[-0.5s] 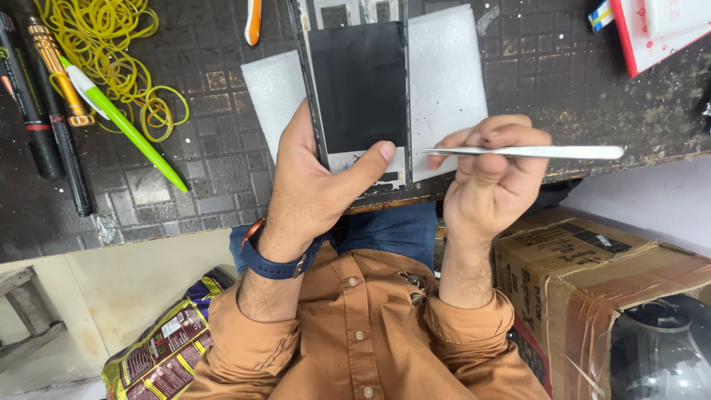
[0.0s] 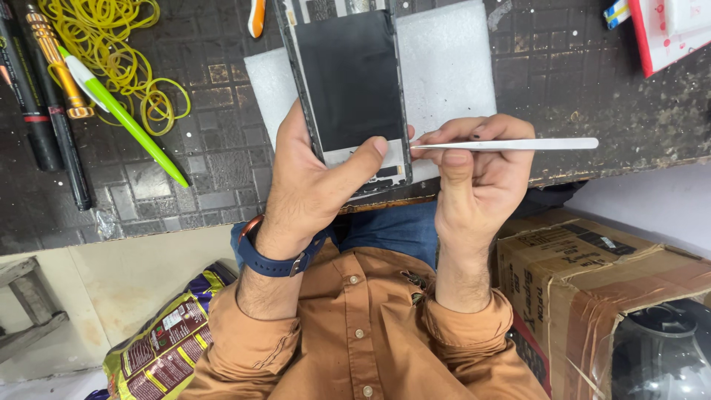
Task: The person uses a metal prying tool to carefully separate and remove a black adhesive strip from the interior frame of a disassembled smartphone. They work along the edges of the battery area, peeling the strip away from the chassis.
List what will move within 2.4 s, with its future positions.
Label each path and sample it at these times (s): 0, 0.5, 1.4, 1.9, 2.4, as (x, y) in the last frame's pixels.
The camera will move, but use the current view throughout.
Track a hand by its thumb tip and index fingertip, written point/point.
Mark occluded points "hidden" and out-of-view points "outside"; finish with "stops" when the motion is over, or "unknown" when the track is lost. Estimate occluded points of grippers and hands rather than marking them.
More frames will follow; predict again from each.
disassembled smartphone frame: (349, 89) (356, 91) (361, 91) stops
metal tweezers: (505, 144) (509, 159) (504, 164) (511, 171) (504, 171)
left hand: (382, 140)/(374, 96) (397, 146)/(378, 95) (398, 145)/(375, 96) (398, 151)/(375, 95) (397, 148)/(369, 81)
right hand: (452, 149)/(475, 138) (452, 156)/(481, 146) (439, 159)/(472, 153) (446, 163)/(480, 153) (443, 169)/(477, 155)

